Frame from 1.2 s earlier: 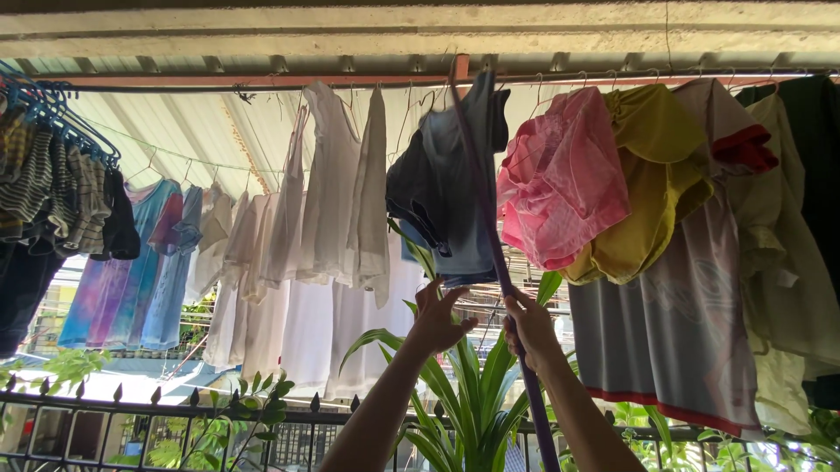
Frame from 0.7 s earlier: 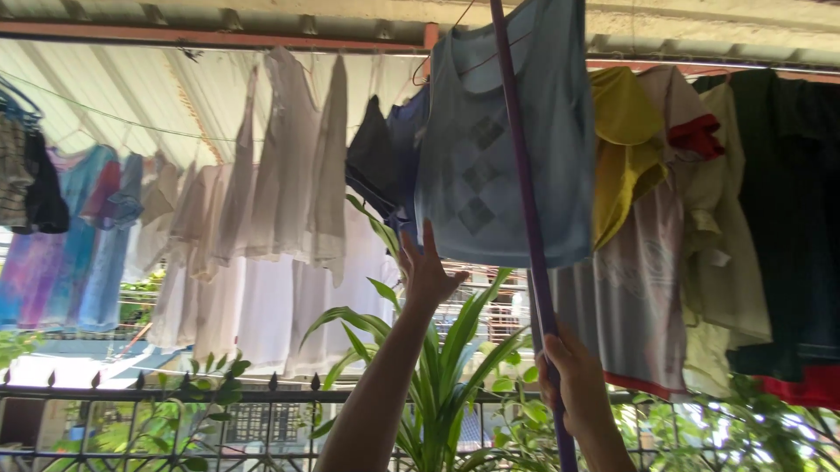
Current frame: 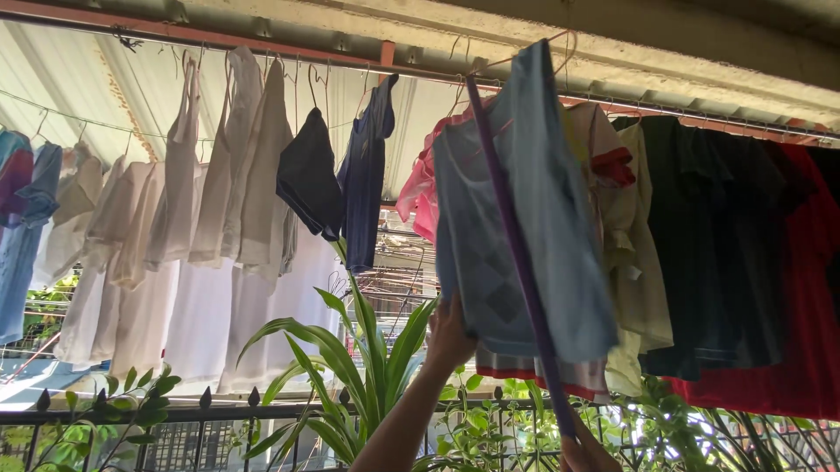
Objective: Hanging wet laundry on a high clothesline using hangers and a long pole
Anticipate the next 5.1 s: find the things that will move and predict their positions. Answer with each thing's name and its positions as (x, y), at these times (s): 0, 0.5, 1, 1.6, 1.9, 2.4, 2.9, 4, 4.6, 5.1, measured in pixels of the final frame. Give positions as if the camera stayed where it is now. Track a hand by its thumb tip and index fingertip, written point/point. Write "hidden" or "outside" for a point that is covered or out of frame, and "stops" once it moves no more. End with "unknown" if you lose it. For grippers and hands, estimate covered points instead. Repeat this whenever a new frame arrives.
long purple pole: (525, 275) (480, 274) (468, 283) (462, 287) (441, 285) (406, 293) (357, 285) (374, 292) (387, 289) (327, 258)
light blue tank top on hanger: (518, 223) (439, 175) (424, 190) (427, 193) (419, 191) stops
navy shirt on hanger: (366, 177) (366, 177) (366, 177) (366, 177) (366, 177) (366, 177) (334, 164) (350, 172) (363, 173) (340, 161)
left hand: (482, 336)/(458, 284) (413, 344)/(391, 299) (379, 352)/(361, 312) (401, 364)/(386, 325) (393, 379)/(381, 338) (316, 410)/(313, 370) (219, 448)/(223, 402) (168, 468)/(175, 415) (186, 469)/(194, 415) (189, 471)/(193, 416)
right hand: (552, 426)/(558, 392) (481, 306)/(480, 284) (466, 295)/(469, 274) (464, 316)/(465, 294) (446, 322)/(446, 298) (407, 323)/(411, 302) (354, 323)/(367, 298) (368, 304)/(379, 287) (382, 306)/(394, 290) (326, 301)/(338, 276)

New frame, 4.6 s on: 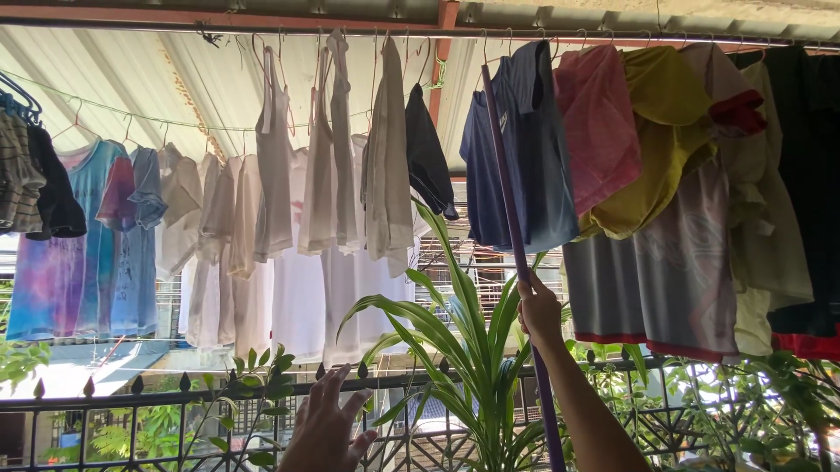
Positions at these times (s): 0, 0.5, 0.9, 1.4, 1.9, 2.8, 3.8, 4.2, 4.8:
long purple pole: (521, 266) (469, 242) (461, 267) (457, 263) (462, 256) (459, 263) (453, 262) (477, 264) (465, 282)
dark underwear on hanger: (428, 155) (428, 155) (426, 165) (449, 152) (466, 153) (444, 153) (438, 154) (485, 162) (465, 155)
left hand: (373, 439)/(367, 393) (379, 440)/(370, 394) (360, 450)/(356, 401) (346, 454)/(343, 405) (448, 283)/(442, 248) (373, 276)/(338, 242) (394, 296)/(362, 252) (392, 296)/(361, 252) (407, 319)/(379, 274)
right hand: (521, 284)/(526, 266) (476, 283)/(479, 258) (462, 288)/(459, 268) (459, 282)/(458, 265) (461, 281)/(462, 267) (464, 286)/(465, 276) (455, 285)/(458, 274) (477, 284)/(481, 272) (472, 345)/(468, 352)

